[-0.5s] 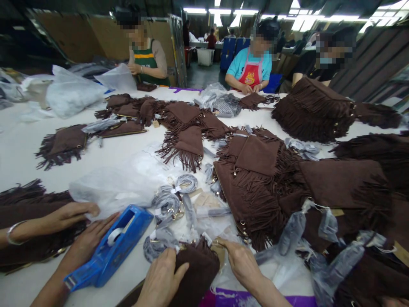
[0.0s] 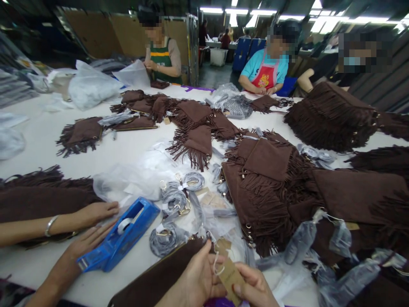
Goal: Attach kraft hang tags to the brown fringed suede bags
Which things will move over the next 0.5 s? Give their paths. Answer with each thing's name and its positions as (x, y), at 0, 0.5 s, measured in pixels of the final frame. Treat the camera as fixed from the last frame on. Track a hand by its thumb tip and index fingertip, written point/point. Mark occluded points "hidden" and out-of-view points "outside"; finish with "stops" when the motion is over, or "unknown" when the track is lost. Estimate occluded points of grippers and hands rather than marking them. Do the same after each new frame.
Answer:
left hand: (210, 239)/(226, 261) (209, 242)/(215, 242)

